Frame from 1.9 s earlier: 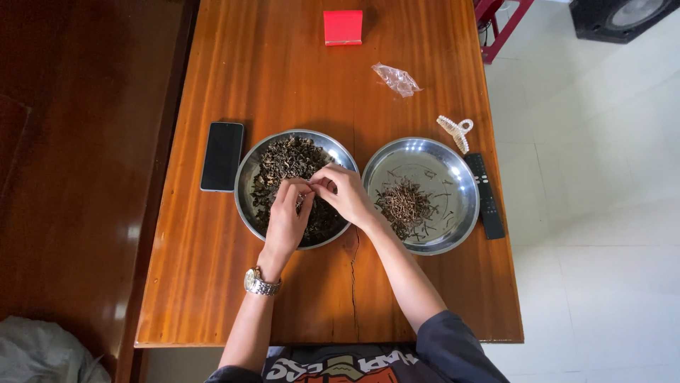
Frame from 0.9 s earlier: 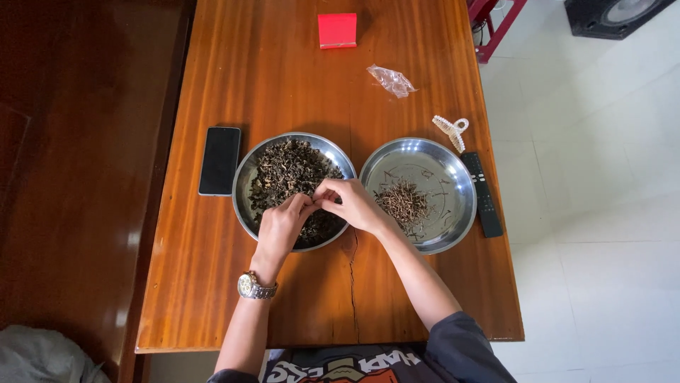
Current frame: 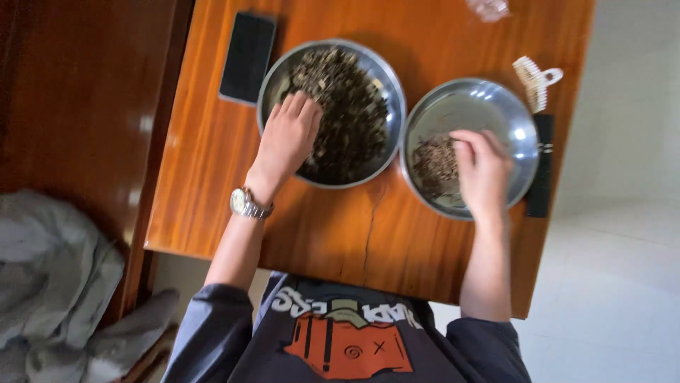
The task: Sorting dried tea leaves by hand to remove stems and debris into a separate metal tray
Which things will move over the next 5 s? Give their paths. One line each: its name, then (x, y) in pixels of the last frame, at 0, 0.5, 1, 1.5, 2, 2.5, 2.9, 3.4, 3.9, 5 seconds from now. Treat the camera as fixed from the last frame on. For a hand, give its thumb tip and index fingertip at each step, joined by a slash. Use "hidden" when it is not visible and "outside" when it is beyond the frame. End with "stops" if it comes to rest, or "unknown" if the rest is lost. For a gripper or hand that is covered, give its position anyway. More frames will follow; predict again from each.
left hand: (319, 113)/(314, 116) (321, 124)/(326, 120) (327, 123)/(322, 123) (321, 127)/(313, 135) (319, 178)/(325, 176) (377, 280)/(380, 285) (381, 297)/(372, 299) (384, 299)/(381, 283) (387, 303)/(388, 273) (375, 302)/(386, 271)
right hand: (460, 141)/(453, 134) (454, 154)/(458, 150) (453, 157)/(455, 153) (444, 204)/(444, 203) (413, 258)/(412, 257) (394, 285)/(395, 282) (384, 293)/(386, 291) (391, 283)/(390, 284) (395, 286)/(394, 285) (487, 253)/(488, 251)

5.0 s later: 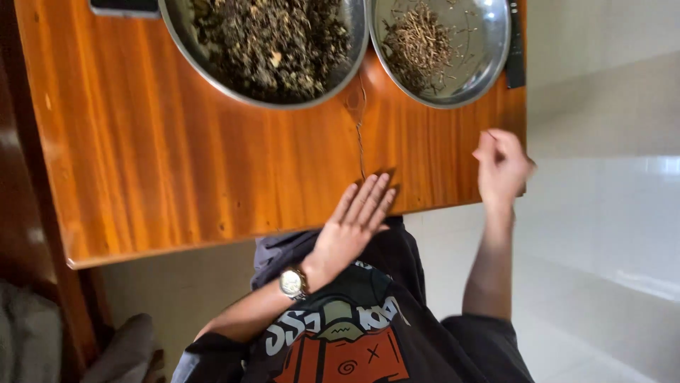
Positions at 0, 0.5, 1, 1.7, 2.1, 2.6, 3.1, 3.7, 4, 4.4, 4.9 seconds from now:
left hand: (390, 229)/(395, 188) (393, 209)/(388, 215) (396, 215)/(398, 211) (446, 119)/(434, 128) (441, 125)/(419, 130) (416, 122)/(402, 131) outside (231, 10)/outside outside outside outside
right hand: (488, 136)/(488, 134) (490, 166)/(487, 166) (490, 152)/(485, 150) (492, 161)/(487, 160) (487, 158)/(481, 158) (475, 142)/(471, 142) (447, 43)/(446, 40) outside outside outside outside

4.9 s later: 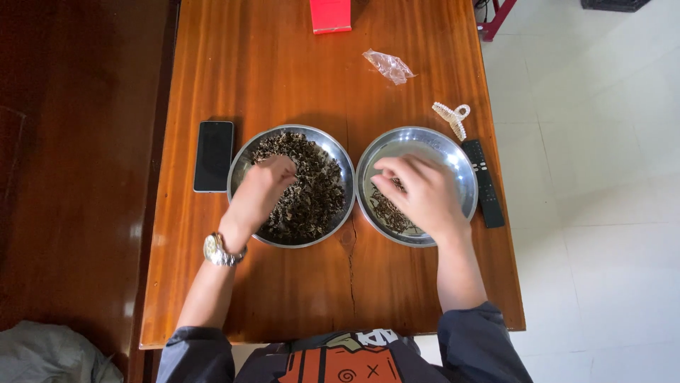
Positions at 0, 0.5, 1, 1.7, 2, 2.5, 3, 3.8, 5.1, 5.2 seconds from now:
left hand: (294, 178)/(294, 177) (327, 210)/(328, 208) (264, 168)/(261, 169) (274, 175)/(276, 173) (268, 176)/(275, 179) (280, 176)/(283, 174) (282, 186)/(277, 183) (300, 197)/(281, 181) (308, 198)/(300, 189) (306, 197)/(299, 187)
right hand: (376, 175)/(377, 168) (328, 209)/(333, 203) (393, 168)/(395, 167) (383, 184)/(378, 172) (378, 189)/(378, 176) (376, 191)/(377, 174) (345, 227)/(344, 226) (307, 272)/(306, 271) (315, 194)/(317, 191) (313, 195)/(316, 191)

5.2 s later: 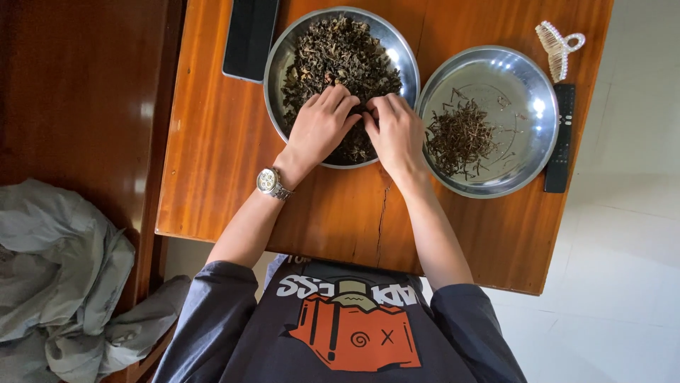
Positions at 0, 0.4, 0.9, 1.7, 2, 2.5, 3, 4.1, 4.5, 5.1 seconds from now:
left hand: (359, 116)/(355, 102) (356, 110)/(358, 105) (358, 109)/(352, 110) (367, 117)/(359, 120) (361, 118)/(351, 125) (359, 113)/(337, 119) (361, 121)/(359, 124) (382, 149)/(357, 127) (363, 128)/(354, 116) (357, 107)/(345, 109)
right hand: (366, 114)/(372, 111) (363, 112)/(368, 112) (365, 111)/(369, 114) (367, 109)/(371, 112) (362, 112)/(363, 109) (367, 112)/(367, 110) (369, 116)/(367, 114) (453, 120)/(450, 119) (464, 128)/(461, 132) (452, 133)/(451, 139)

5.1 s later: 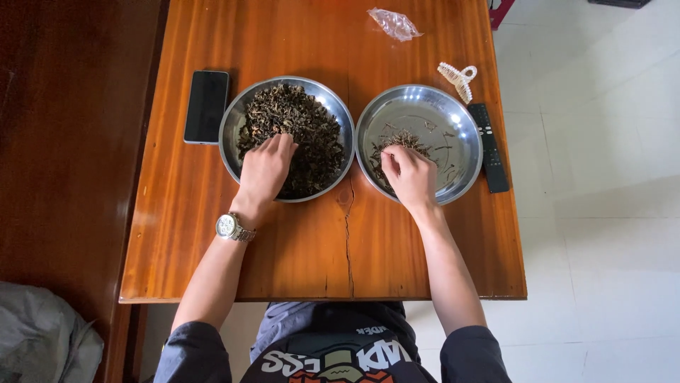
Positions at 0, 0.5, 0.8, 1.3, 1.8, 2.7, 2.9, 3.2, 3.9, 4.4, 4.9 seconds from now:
left hand: (298, 145)/(287, 149) (298, 145)/(280, 149) (309, 157)/(308, 151) (308, 160)/(303, 155) (303, 159)/(302, 157) (293, 144)/(293, 140) (299, 147)/(295, 146) (311, 156)/(308, 153) (307, 157)/(307, 158) (317, 161)/(322, 160) (314, 164)/(324, 155)
right hand: (384, 152)/(385, 157) (386, 152)/(386, 156) (383, 153)/(384, 156) (384, 153)/(385, 159) (385, 152)/(385, 159) (386, 151)/(386, 157) (386, 151)/(386, 156) (386, 151)/(385, 156) (383, 153)/(384, 157) (364, 162)/(361, 162) (331, 158)/(331, 153)

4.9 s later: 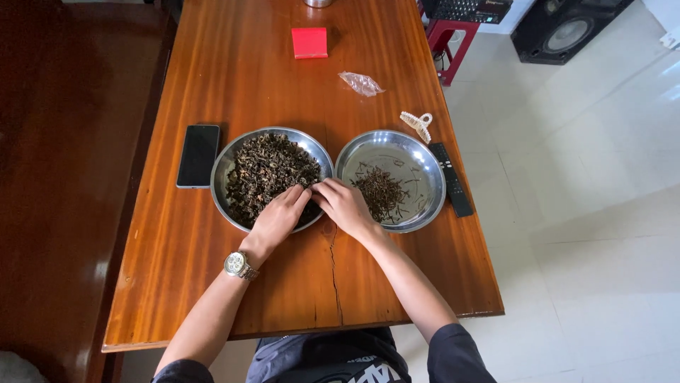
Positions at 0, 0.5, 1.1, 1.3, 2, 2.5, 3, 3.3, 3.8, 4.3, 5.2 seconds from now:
left hand: (299, 202)/(308, 194) (290, 198)/(298, 192) (298, 192)/(293, 193) (299, 193)/(294, 193) (293, 190)/(289, 190) (310, 191)/(307, 185) (310, 193)/(305, 190) (305, 194)/(297, 194) (316, 208)/(302, 192) (308, 199)/(302, 194) (263, 171)/(259, 162)
right hand: (314, 196)/(314, 192) (314, 194)/(306, 189) (324, 191)/(327, 192) (349, 183)/(357, 184) (351, 186)/(354, 187) (377, 199)/(382, 197) (374, 202)/(381, 205) (376, 201)/(381, 205) (374, 201)/(378, 204) stops

